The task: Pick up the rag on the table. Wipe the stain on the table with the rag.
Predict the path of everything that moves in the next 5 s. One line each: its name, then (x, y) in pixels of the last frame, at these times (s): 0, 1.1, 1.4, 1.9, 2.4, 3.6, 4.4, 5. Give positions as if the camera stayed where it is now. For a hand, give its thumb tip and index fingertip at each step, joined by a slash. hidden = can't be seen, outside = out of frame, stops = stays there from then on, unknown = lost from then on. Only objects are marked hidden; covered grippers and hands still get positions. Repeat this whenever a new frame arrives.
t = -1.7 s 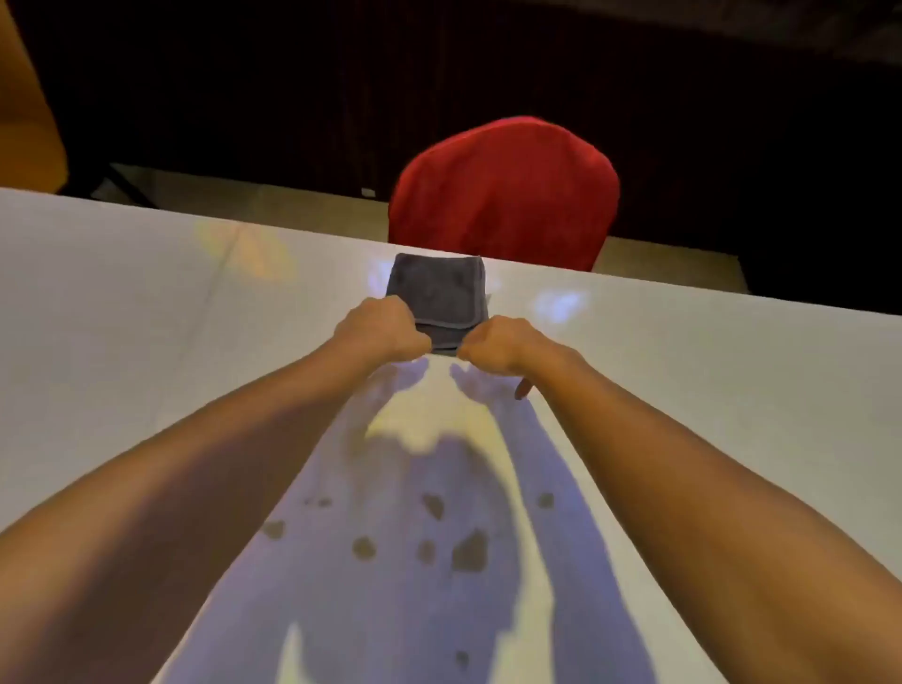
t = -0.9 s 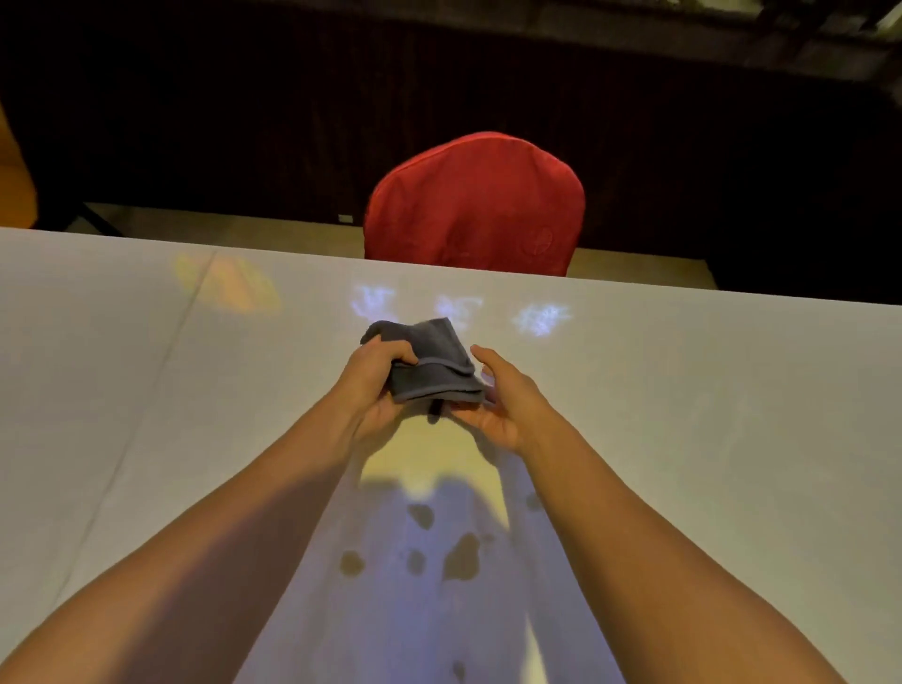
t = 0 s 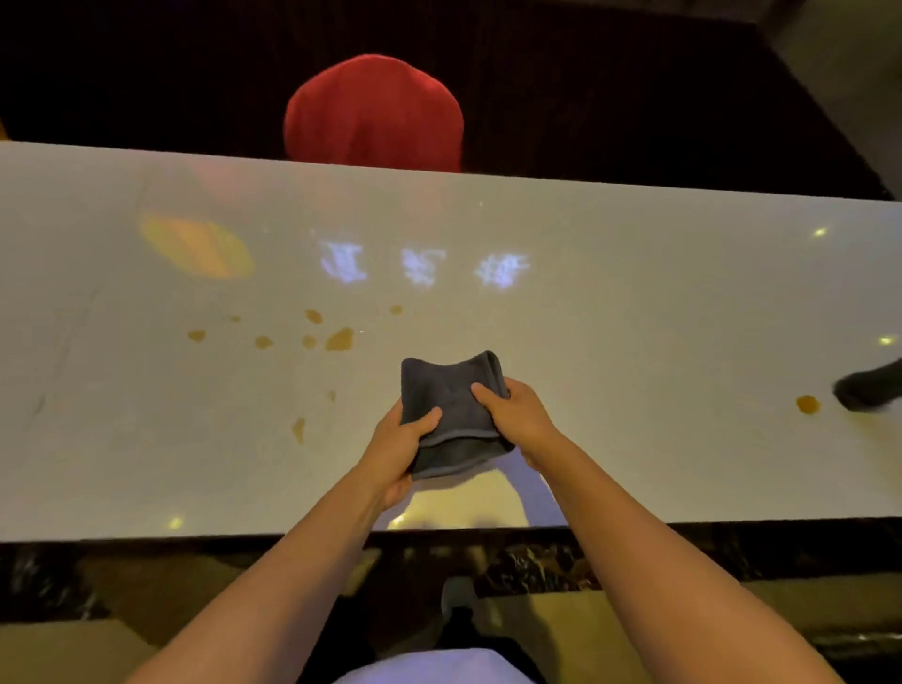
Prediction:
dark gray folded rag: (454, 415) (518, 346) (469, 452) (413, 465) (462, 405) (442, 370) (333, 422) (383, 320)
left hand: (443, 409)/(438, 389) (391, 475)/(353, 451) (390, 476)/(359, 451) (218, 439)/(178, 424) (203, 438)/(150, 428) stops
right hand: (472, 384)/(470, 390) (483, 339)/(500, 311) (432, 478)/(422, 437) (366, 483)/(372, 438) (426, 388)/(455, 361) (406, 359)/(434, 333) (293, 449)/(296, 402) (344, 318)/(368, 288)

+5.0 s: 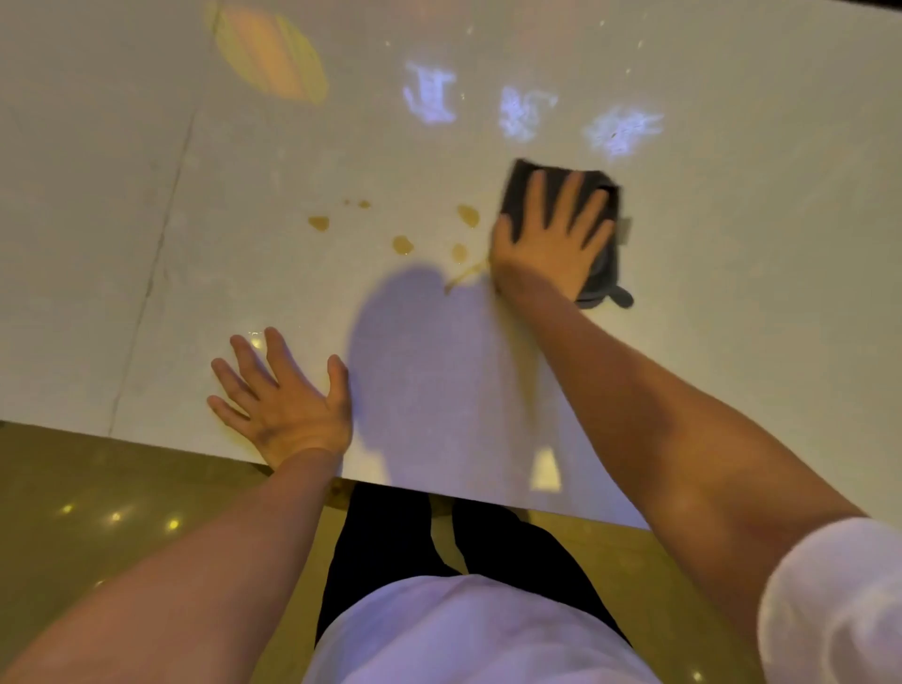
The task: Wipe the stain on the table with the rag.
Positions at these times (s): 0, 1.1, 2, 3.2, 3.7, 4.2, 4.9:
dark gray folded rag: (558, 233) (424, 268) (311, 281) (583, 230) (540, 361) (510, 291) (506, 295)
left hand: (329, 363)/(267, 339) (331, 362)/(269, 340) (335, 366)/(273, 346) (329, 363)/(273, 346) (392, 300)/(367, 278) (440, 185)/(393, 158) (437, 192)/(394, 161)
right hand: (505, 223)/(543, 180) (408, 314)/(374, 281) (289, 330)/(254, 304) (527, 242)/(530, 195) (510, 400)/(490, 353) (448, 302)/(461, 256) (451, 314)/(455, 271)

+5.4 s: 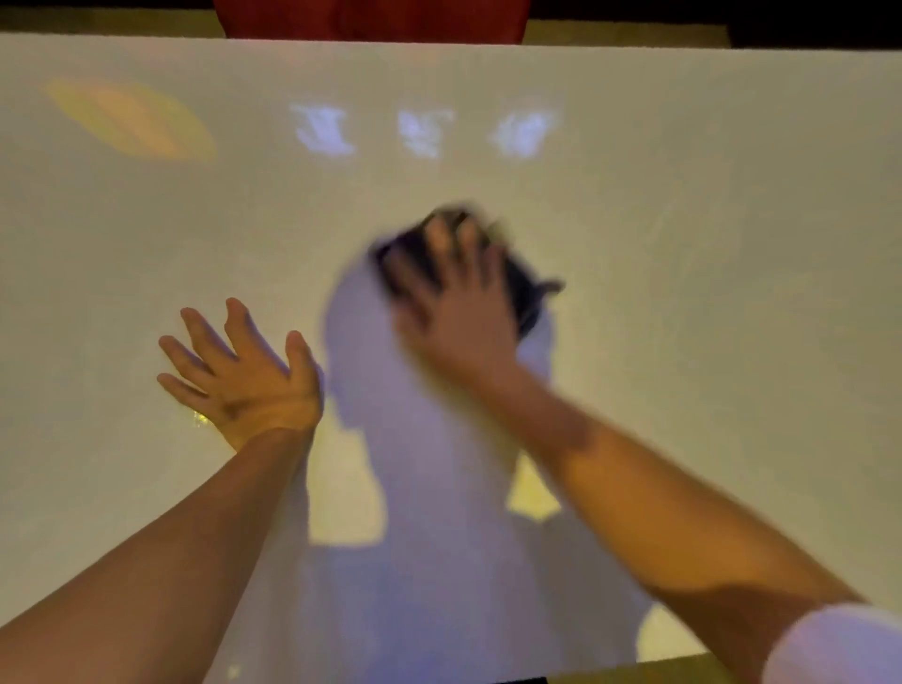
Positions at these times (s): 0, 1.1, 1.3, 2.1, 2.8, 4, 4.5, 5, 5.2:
dark gray folded rag: (457, 276) (341, 464) (429, 309) (318, 314) (200, 436) (97, 374) (514, 562) (330, 621) (484, 464)
left hand: (289, 338)/(230, 314) (225, 407)/(197, 361) (167, 488)/(108, 441) (110, 509)/(79, 455) (99, 511)/(81, 456) (92, 512)/(81, 477) (180, 569)/(147, 514) (180, 576)/(147, 524) (185, 574)/(149, 527)
right hand: (400, 299)/(395, 250) (307, 518)/(272, 481) (364, 295)/(387, 246) (245, 317)/(265, 262) (133, 466)/(135, 406) (43, 426)/(25, 376) (462, 549)/(487, 494) (283, 671)/(261, 614) (429, 458)/(451, 404)

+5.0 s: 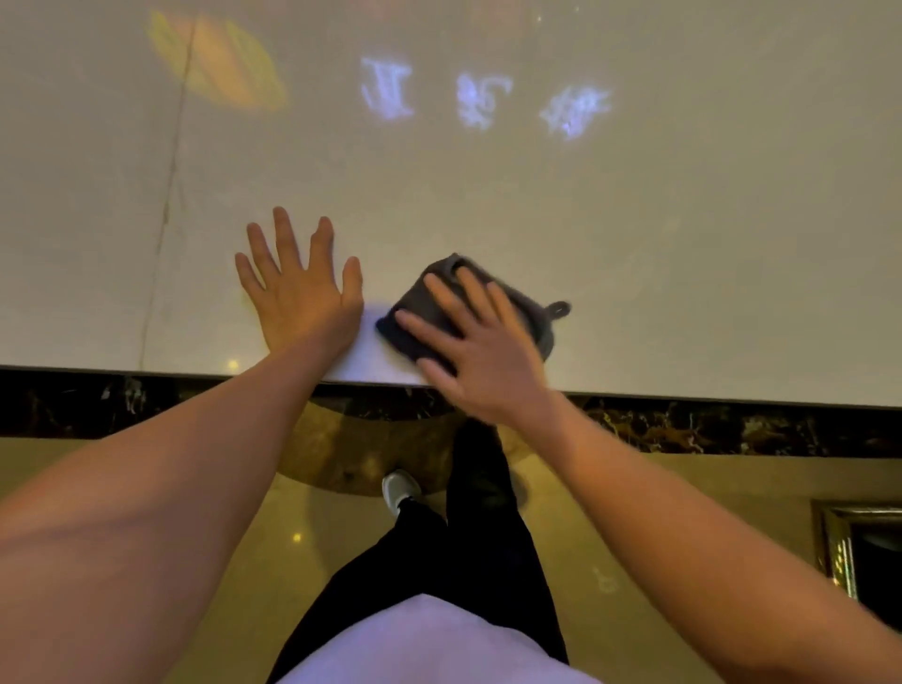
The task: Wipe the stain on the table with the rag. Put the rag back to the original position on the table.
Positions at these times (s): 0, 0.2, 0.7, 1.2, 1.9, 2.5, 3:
dark gray folded rag: (467, 320) (604, 219) (443, 284) (446, 285) (400, 52) outside outside
left hand: (347, 262)/(318, 225) (348, 267)/(318, 230) (354, 259)/(318, 230) (398, 233)/(385, 242) outside outside outside
right hand: (424, 355)/(408, 308) (558, 207)/(578, 170) (408, 288)/(404, 248) (450, 242)/(467, 220) outside outside outside

